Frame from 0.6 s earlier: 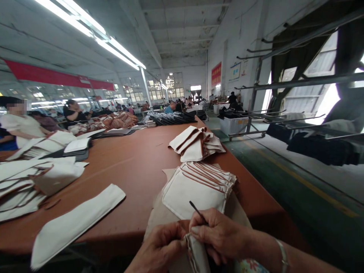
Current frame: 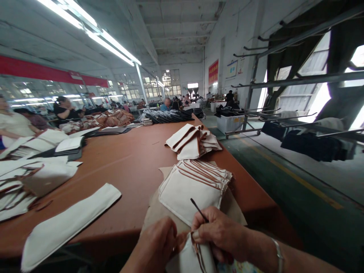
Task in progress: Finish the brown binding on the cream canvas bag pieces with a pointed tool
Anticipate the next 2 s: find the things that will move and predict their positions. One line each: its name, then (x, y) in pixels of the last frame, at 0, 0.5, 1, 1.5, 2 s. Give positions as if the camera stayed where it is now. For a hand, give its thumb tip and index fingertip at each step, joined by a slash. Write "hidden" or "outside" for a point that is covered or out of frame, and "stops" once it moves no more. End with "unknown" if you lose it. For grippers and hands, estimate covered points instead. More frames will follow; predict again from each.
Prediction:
pointed metal tool with red handle: (201, 214) (204, 215) (207, 215) stops
cream canvas bag piece with brown binding: (192, 254) (201, 257) (199, 254) (199, 251) (203, 253)
left hand: (174, 229)/(174, 243) (181, 240)/(185, 247) (182, 237)/(187, 243) (181, 227)/(180, 232) (194, 234)/(192, 247)

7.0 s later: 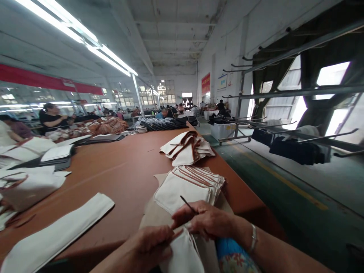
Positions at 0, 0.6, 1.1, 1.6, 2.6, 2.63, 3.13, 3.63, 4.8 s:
pointed metal tool with red handle: (191, 208) (207, 220) (204, 222) (205, 228) (204, 226) (204, 226) (207, 222) hidden (213, 228)
cream canvas bag piece with brown binding: (183, 253) (193, 265) (200, 263) (195, 264) (205, 265) (204, 265) (206, 263) (197, 264) (202, 261)
left hand: (173, 246)/(175, 254) (191, 248)/(187, 256) (182, 246)/(188, 256) (187, 245)/(186, 248) (196, 251)/(192, 258) (196, 250)/(192, 258) (194, 247)/(197, 260) unknown
right hand: (189, 231)/(174, 219) (194, 246)/(195, 248) (192, 237)/(198, 249) (195, 246)/(199, 250) (200, 251)/(201, 249) (201, 251)/(201, 249) (200, 250)/(200, 245) (209, 258)/(203, 261) (202, 245)/(210, 254)

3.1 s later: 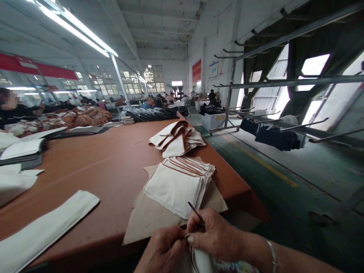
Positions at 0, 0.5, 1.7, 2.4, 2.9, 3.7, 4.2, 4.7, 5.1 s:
pointed metal tool with red handle: (198, 215) hidden (204, 220) (200, 220) (191, 209) (189, 221) (191, 220) (191, 219) (186, 226)
cream canvas bag piece with brown binding: (196, 258) (187, 261) (191, 259) (196, 258) (193, 256) (184, 260) (185, 260) (188, 260) (184, 260)
right hand: (191, 244)/(190, 239) (200, 251)/(194, 255) (192, 240)/(201, 247) (190, 244)/(198, 246) (182, 242)/(175, 222) (183, 245)/(177, 234) (183, 244)/(185, 247) (185, 241)/(183, 243) (190, 245)/(188, 251)

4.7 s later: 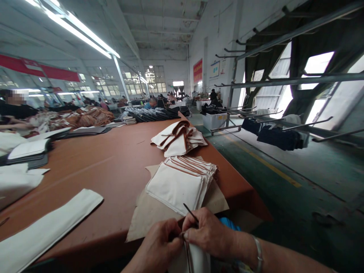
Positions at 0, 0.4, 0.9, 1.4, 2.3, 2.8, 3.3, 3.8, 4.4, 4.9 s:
pointed metal tool with red handle: (193, 216) (188, 223) (203, 213) (197, 226) (191, 210) (149, 196) (194, 146) (190, 155) (185, 169) (197, 202)
cream canvas bag piece with brown binding: (190, 256) (186, 256) (190, 258) (191, 257) (186, 247) (159, 218) (171, 132) stops
cream canvas bag piece with brown binding: (173, 187) (173, 187) (173, 187) (173, 187) (173, 187) (173, 187) (173, 187) (167, 177) (161, 228) (180, 242)
left hand: (179, 240)/(178, 244) (183, 222)/(180, 244) (190, 241)/(180, 254) (185, 238)/(178, 254) (180, 230)/(170, 247) unknown
right hand: (187, 238)/(186, 239) (192, 241)/(190, 247) (193, 228)/(191, 236) (190, 242)/(200, 242) (184, 221)/(190, 222) (153, 214)/(157, 209) (186, 150)/(187, 151) (185, 169)/(186, 169) (179, 180)/(175, 181) (186, 231)/(188, 226)

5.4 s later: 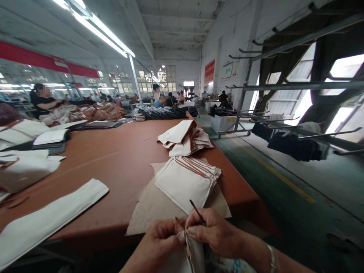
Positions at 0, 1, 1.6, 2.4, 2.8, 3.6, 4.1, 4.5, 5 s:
pointed metal tool with red handle: (198, 214) (204, 221) (213, 216) (201, 216) (206, 207) (193, 203) (197, 212) (196, 217) (194, 212)
cream canvas bag piece with brown binding: (188, 253) (189, 244) (194, 243) (196, 245) (189, 241) (173, 244) (183, 247) (186, 246) (189, 250)
left hand: (190, 238)/(186, 249) (188, 233)/(184, 246) (192, 235)/(186, 254) (193, 233)/(187, 252) (177, 235)/(164, 246) (174, 248)/(165, 250) (178, 242)/(174, 239) (185, 234)/(180, 241) (186, 238)/(184, 242)
right hand: (188, 230)/(190, 235) (192, 234)/(191, 239) (201, 227)/(195, 231) (194, 234)/(202, 241) (197, 222)/(205, 231) (186, 232)/(181, 218) (186, 234)/(189, 236) (189, 230)/(188, 233) (185, 241)/(190, 232)

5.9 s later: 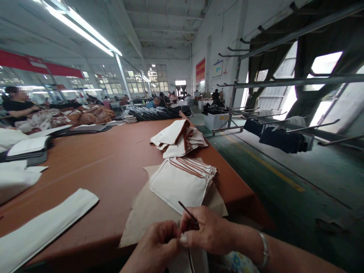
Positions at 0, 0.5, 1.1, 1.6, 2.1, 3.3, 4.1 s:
pointed metal tool with red handle: (189, 214) (194, 214) (196, 217) (198, 219) (198, 220) hidden hidden
cream canvas bag piece with brown binding: (189, 259) (190, 259) (196, 263) (189, 263) (198, 264) (194, 269) outside
left hand: (187, 240)/(180, 248) (174, 250)/(178, 253) (174, 251)/(179, 257) (181, 246)/(177, 254) (177, 248)/(181, 259) (191, 252)/(189, 262) (193, 251)/(183, 265)
right hand: (186, 239)/(183, 235) (190, 249)/(185, 247) (191, 252)/(185, 248) (192, 253)/(187, 249) (195, 251)/(189, 247) (198, 247)/(192, 247) (201, 263)/(201, 267)

